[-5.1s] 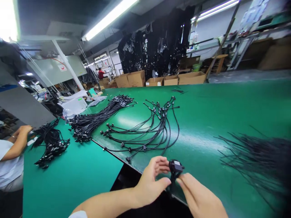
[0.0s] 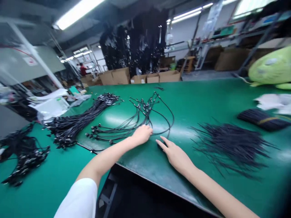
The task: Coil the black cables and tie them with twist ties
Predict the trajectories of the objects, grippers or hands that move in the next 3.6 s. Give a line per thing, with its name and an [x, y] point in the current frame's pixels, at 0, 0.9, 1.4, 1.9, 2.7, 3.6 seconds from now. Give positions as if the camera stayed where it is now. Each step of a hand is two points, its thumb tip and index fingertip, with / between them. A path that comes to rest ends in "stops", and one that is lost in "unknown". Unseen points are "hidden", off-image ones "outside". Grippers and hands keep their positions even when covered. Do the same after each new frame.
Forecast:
black cable: [167, 122] [149, 132] [127, 142] [136, 123] [136, 133] [154, 168]
left hand: [151, 133]/[151, 134] [122, 160]/[129, 161] [109, 158]/[106, 168] [101, 145]/[102, 145] [111, 140]/[117, 138] [157, 185]/[156, 189]
right hand: [168, 148]/[157, 142] [151, 127]/[150, 129] unknown

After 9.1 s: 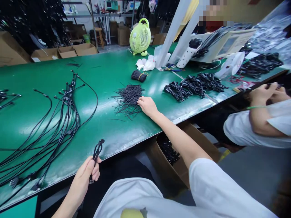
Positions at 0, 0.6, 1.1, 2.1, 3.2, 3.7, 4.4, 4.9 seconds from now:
black cable: [96, 155] [93, 150] [84, 157] [96, 174] [81, 164] [88, 162] [96, 160] [102, 155]
black twist tie: hidden [98, 160] [83, 163] hidden hidden hidden hidden hidden
left hand: [95, 157]/[99, 160] [90, 154]/[98, 147] [87, 162]/[94, 154] [101, 169]/[97, 180] [67, 185]/[96, 179] [45, 197]/[102, 180] [93, 152]/[99, 158] [103, 162]/[103, 156]
right hand: [140, 103]/[138, 103] [104, 156]/[105, 161] [91, 162]/[84, 153] [99, 174]/[97, 167] [84, 156]/[96, 159] [92, 163]/[96, 168] [104, 165]/[106, 168] [107, 152]/[112, 148]

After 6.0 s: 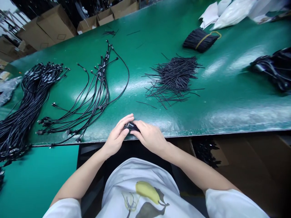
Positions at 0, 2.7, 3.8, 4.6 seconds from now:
black cable: [77, 99] [27, 81] [89, 114] [88, 122]
left hand: [130, 130]/[135, 119] [24, 82]/[30, 78] [55, 143]/[70, 144] [68, 135]/[84, 128]
right hand: [130, 131]/[132, 124] [170, 87]/[168, 66] [149, 115]/[146, 118] [132, 149]/[141, 150]

